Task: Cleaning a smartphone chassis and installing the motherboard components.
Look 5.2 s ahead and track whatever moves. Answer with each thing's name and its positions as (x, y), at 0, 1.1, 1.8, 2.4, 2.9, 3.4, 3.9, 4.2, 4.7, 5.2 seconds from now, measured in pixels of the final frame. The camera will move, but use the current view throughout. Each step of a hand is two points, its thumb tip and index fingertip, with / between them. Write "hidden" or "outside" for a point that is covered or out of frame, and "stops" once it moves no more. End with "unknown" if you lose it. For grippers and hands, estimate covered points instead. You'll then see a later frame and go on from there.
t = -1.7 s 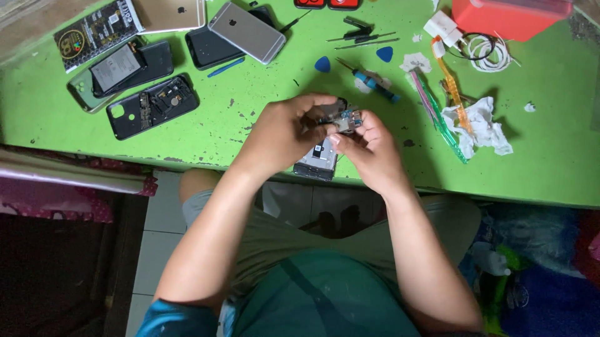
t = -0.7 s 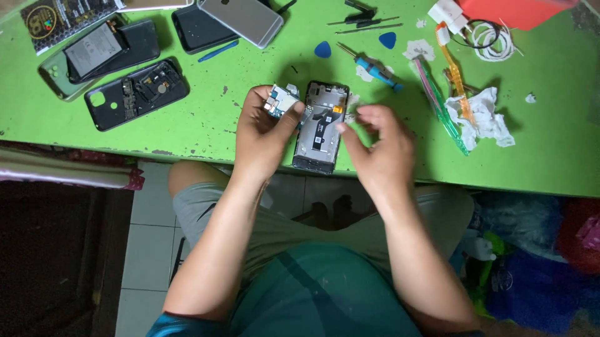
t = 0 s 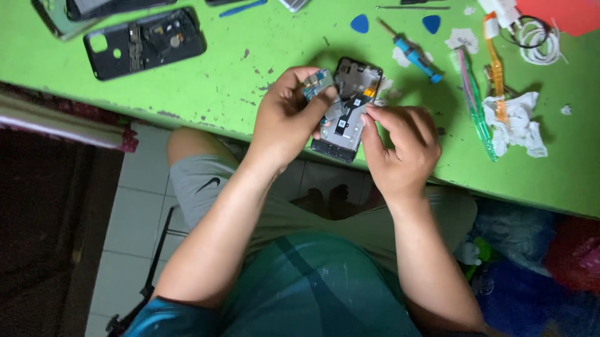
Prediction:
blue and silver phone motherboard: (322, 92) (329, 103) (331, 102) (330, 104) (331, 104) (332, 104) (330, 105) (329, 93) (333, 99) (333, 103)
left hand: (327, 92)/(322, 78) (336, 93)/(328, 85) (337, 95)/(329, 85) (338, 94)/(331, 85) (338, 95)/(334, 88) (342, 99)/(336, 88) (340, 101)/(333, 91) (338, 92)/(331, 77) (337, 96)/(322, 86) (340, 104)/(323, 90)
right hand: (367, 110)/(367, 109) (347, 127)/(351, 122) (349, 125)/(352, 121) (349, 125)/(353, 121) (348, 126)/(351, 123) (351, 125)/(352, 127) (349, 134)/(349, 131) (350, 122)/(356, 123) (360, 111)/(366, 101) (362, 107)/(360, 106)

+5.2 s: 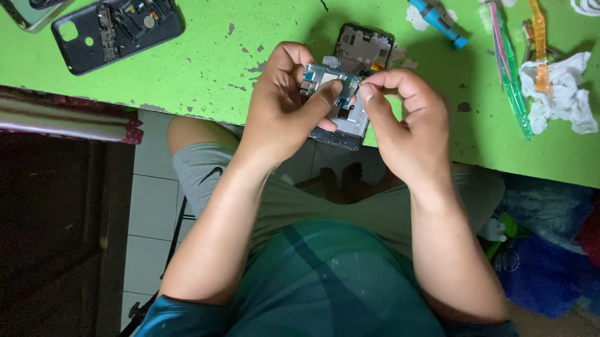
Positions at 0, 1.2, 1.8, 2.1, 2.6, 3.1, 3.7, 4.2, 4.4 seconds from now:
blue and silver phone motherboard: (331, 86) (334, 98) (336, 94) (338, 94) (337, 94) (338, 96) (338, 98) (340, 101) (341, 103)
left hand: (338, 88)/(318, 71) (342, 103)/(323, 88) (341, 95)/(319, 82) (341, 94)/(318, 82) (343, 96)/(317, 83) (343, 97)/(318, 84) (345, 100)/(319, 89) (347, 102)/(322, 93) (348, 104)/(323, 96)
right hand: (366, 87)/(364, 87) (367, 92)/(364, 87) (373, 90)/(370, 90) (373, 89)/(371, 91) (371, 90)/(370, 91) (371, 90)/(370, 91) (374, 96)/(369, 91) (374, 99)/(371, 94) (375, 98)/(371, 97)

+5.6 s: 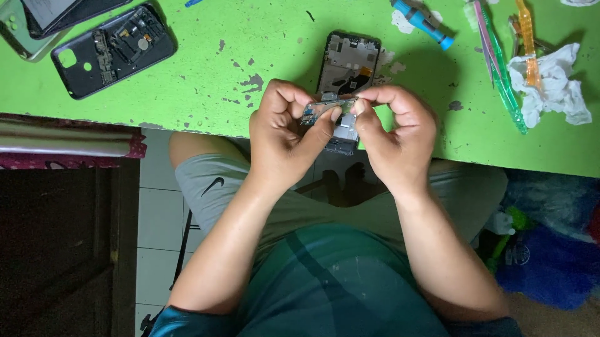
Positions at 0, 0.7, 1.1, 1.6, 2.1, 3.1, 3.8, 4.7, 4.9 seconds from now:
left hand: (332, 111)/(307, 112) (331, 108)/(303, 97) (331, 107)/(304, 92) (331, 107)/(304, 93) (333, 110)/(304, 109) (335, 115)/(307, 111) (335, 118)/(312, 113) (334, 115)/(308, 107) (333, 115)/(309, 109)
right hand: (363, 103)/(360, 99) (364, 101)/(357, 98) (359, 99)/(357, 99) (359, 99)/(358, 100) (363, 101)/(362, 102) (367, 106)/(367, 109) (367, 109)/(370, 108) (364, 106)/(363, 104) (364, 106)/(362, 105)

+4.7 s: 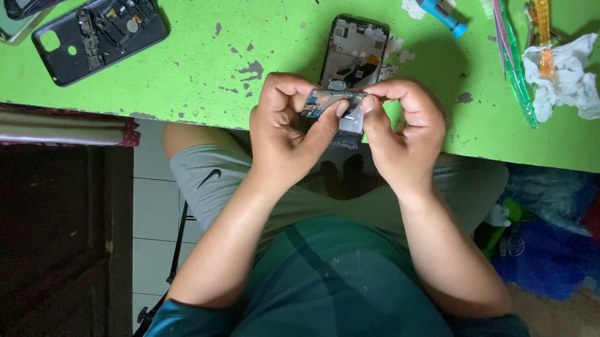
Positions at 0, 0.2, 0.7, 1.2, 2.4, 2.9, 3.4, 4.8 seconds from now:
blue and silver phone motherboard: (334, 103) (334, 102) (334, 101) (336, 103) (324, 82) (310, 69) (320, 61) (337, 58)
left hand: (339, 106)/(312, 98) (339, 106)/(313, 100) (341, 107)/(314, 98) (341, 106)/(316, 99) (335, 82)/(321, 50) (320, 68)/(290, 43) (330, 67)/(301, 38) (344, 96)/(311, 25)
right hand: (371, 98)/(369, 94) (371, 96)/(369, 95) (372, 98)/(369, 97) (375, 98)/(373, 96) (375, 110)/(368, 74) (354, 89)/(338, 74) (355, 96)/(360, 86) (379, 90)/(371, 86)

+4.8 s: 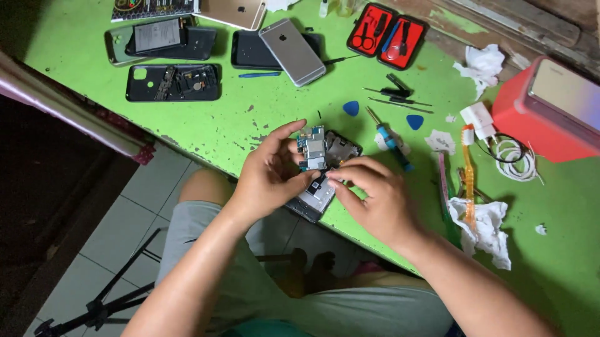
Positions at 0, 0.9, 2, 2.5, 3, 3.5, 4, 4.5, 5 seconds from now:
blue and silver phone motherboard: (313, 150) (313, 159) (315, 161) (316, 162) (317, 164) (316, 165) stops
left hand: (312, 176)/(302, 124) (315, 176)/(317, 158) (319, 181)/(318, 164) (319, 183)/(320, 165) (317, 186)/(320, 167) stops

